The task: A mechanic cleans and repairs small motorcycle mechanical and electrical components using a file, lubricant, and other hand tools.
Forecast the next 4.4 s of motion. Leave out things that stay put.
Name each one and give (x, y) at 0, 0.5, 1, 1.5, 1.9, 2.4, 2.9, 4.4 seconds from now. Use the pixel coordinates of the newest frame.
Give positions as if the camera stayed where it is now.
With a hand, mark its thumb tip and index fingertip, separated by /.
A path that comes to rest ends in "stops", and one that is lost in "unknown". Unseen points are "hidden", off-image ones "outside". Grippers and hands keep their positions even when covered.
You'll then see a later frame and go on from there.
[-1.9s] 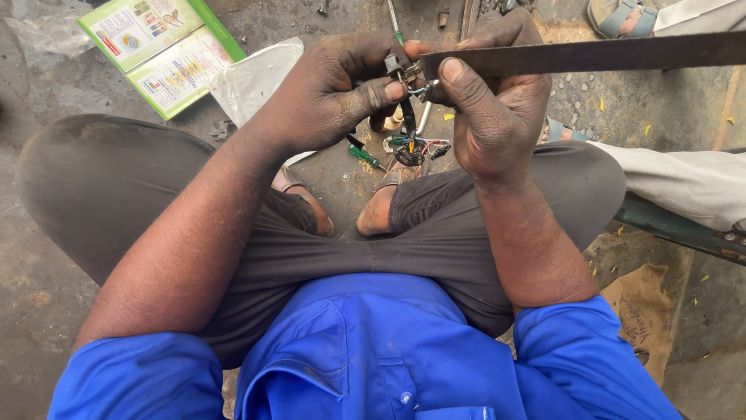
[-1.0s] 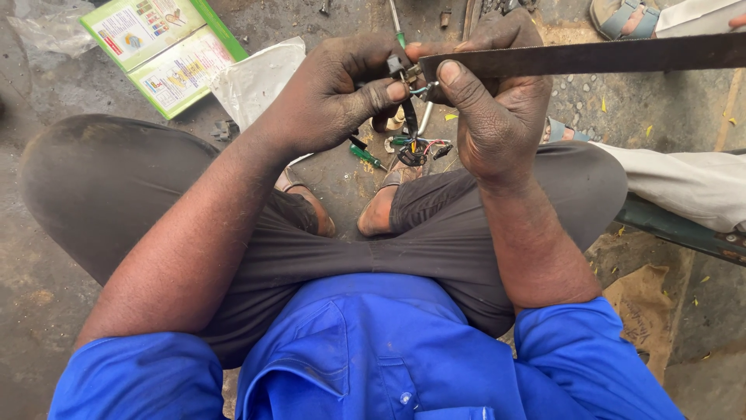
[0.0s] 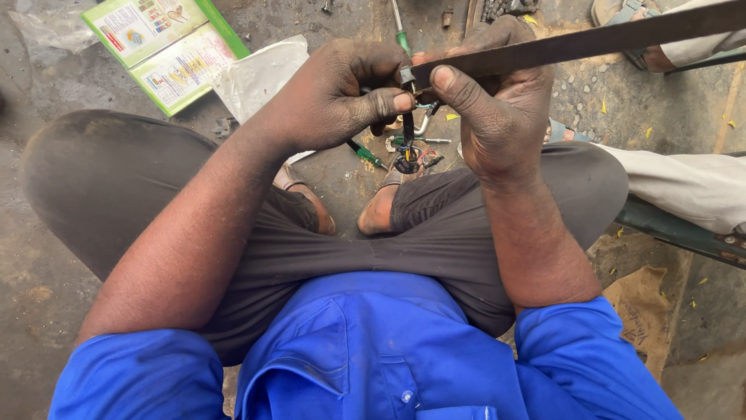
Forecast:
long flat metal file: (583, 44) (583, 60) (575, 39) (579, 56) (577, 56) (578, 59) (583, 68) (581, 38)
left hand: (412, 106)/(415, 95) (414, 100)/(416, 87) (413, 110)/(405, 104) (409, 106)/(403, 97) (410, 105)/(406, 95) (409, 106)/(410, 97) (408, 103)/(406, 96) (404, 108)/(401, 103)

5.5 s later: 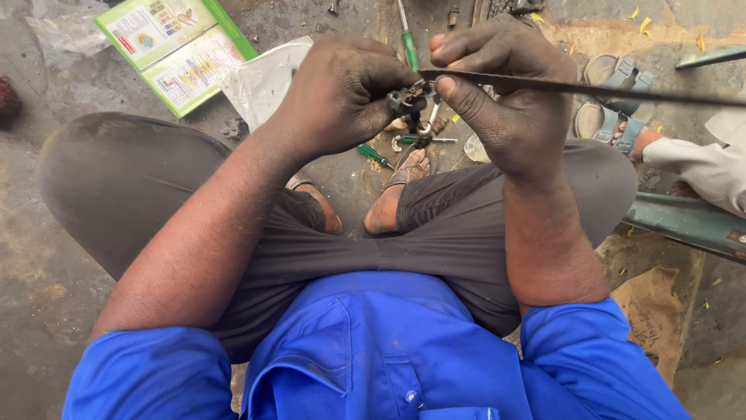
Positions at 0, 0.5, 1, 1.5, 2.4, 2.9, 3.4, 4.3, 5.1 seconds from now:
long flat metal file: (585, 90) (579, 61) (566, 71) (574, 66) (570, 51) (573, 40) (565, 47) (579, 47) (580, 55)
left hand: (413, 97)/(416, 80) (424, 111)/(411, 94) (421, 107)/(413, 89) (421, 112)/(413, 95) (420, 114)/(414, 98) (420, 114)/(418, 98) (421, 122)/(413, 107) (425, 111)/(419, 92) (426, 99)/(413, 83)
right hand: (444, 77)/(470, 71) (432, 79)/(450, 80) (429, 76)/(446, 76) (439, 77)/(457, 67) (435, 76)/(453, 76) (442, 74)/(458, 70) (437, 84)/(457, 76) (447, 76)/(462, 72) (447, 50)/(461, 54)

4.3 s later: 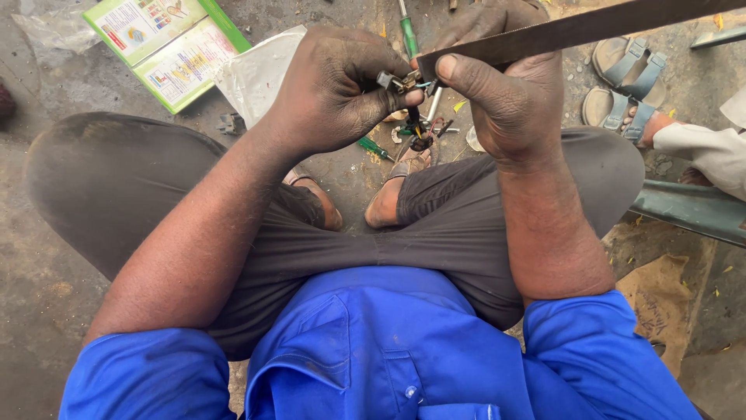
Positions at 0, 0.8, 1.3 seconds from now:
long flat metal file: (580, 29) (582, 37) (570, 75)
small electrical switch with wiring harness: (411, 102) (409, 91) (405, 87)
left hand: (420, 101)/(413, 81) (421, 88)/(407, 72) (416, 77)/(408, 65)
right hand: (441, 64)/(457, 59) (441, 35)/(456, 40) (431, 54)/(450, 47)

